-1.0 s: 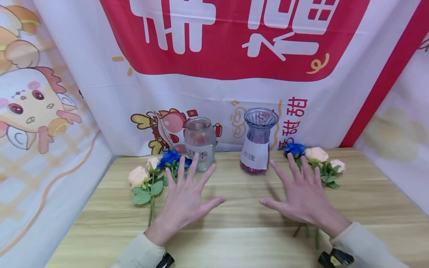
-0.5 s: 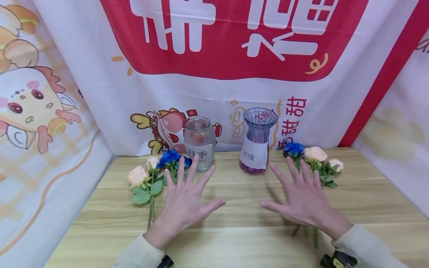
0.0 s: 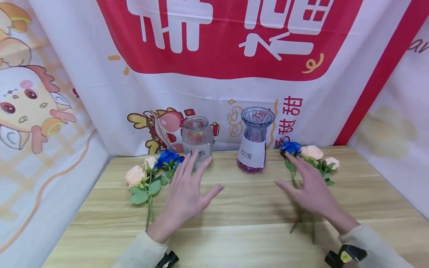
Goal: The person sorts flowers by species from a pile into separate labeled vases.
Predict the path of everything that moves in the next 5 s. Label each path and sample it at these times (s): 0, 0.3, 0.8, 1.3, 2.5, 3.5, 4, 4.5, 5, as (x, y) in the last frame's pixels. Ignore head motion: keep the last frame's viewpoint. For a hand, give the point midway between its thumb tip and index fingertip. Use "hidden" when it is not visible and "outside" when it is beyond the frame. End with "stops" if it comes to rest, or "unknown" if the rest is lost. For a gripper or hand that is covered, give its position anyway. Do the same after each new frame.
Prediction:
blue rose: (290, 151) (290, 151) (290, 151) (290, 151) (290, 159) (289, 148) (301, 139) (328, 116) (344, 115)
left hand: (214, 170) (224, 153) (232, 124) (242, 112) (251, 113) (251, 113) unknown
right hand: (277, 165) (299, 162) (295, 173) (294, 177) (288, 181) (284, 167) (288, 156) (308, 130) (319, 122)

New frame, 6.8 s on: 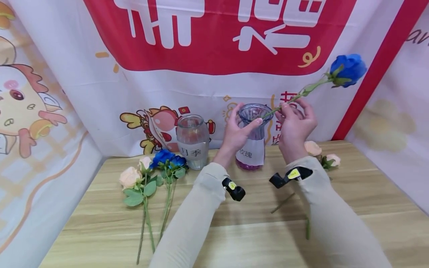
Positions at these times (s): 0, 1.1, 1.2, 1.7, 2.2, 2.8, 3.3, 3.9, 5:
blue rose: (331, 78) (280, 91) stops
left hand: (248, 110) (247, 111) (247, 110) (247, 111) (247, 111) (236, 114) (208, 133) (168, 152) (165, 194)
right hand: (285, 98) (265, 106) (266, 108) (263, 130) (260, 136) stops

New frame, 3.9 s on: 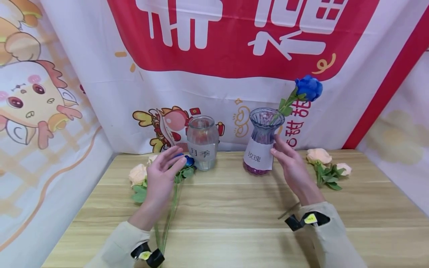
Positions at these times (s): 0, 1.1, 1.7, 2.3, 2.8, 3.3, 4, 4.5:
blue rose: (187, 165) (187, 165) (183, 165) (175, 145) (167, 125) (160, 119) (159, 117) (159, 114)
left hand: (179, 151) (173, 192) (178, 195) (181, 171) (187, 146) (191, 129) (197, 116) (198, 111)

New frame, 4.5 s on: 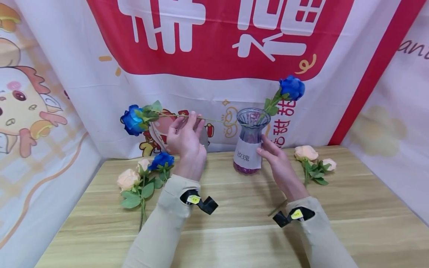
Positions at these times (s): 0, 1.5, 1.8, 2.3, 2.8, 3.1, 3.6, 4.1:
blue rose: (145, 117) (169, 101) (170, 98) (171, 91) (204, 84) (220, 84) stops
left hand: (185, 113) (204, 106) (206, 104) (207, 101) (228, 104) (234, 108) (234, 109) (227, 118)

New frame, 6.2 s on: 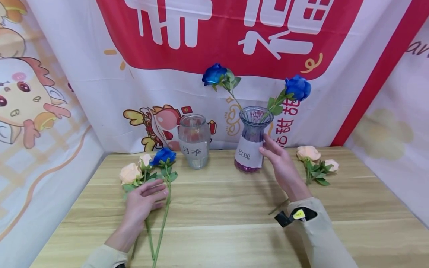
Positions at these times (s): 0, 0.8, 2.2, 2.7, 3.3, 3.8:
blue rose: (166, 165) (168, 164) (146, 135) (143, 124) (141, 125) (147, 122)
left hand: (162, 185) (171, 193) (170, 154) (174, 137) (180, 124) (186, 115)

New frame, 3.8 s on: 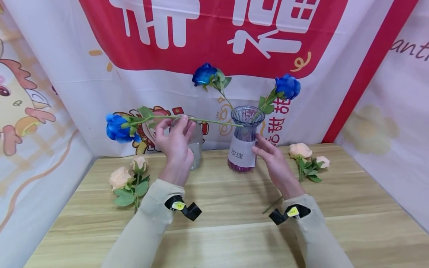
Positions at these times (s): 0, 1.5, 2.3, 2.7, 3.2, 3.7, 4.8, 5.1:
blue rose: (135, 124) (156, 93) (175, 80) (192, 82) (209, 89) (223, 91) (221, 93) (221, 93)
left hand: (176, 116) (205, 99) (218, 101) (226, 108) (228, 106) (230, 108) (179, 117) (180, 120)

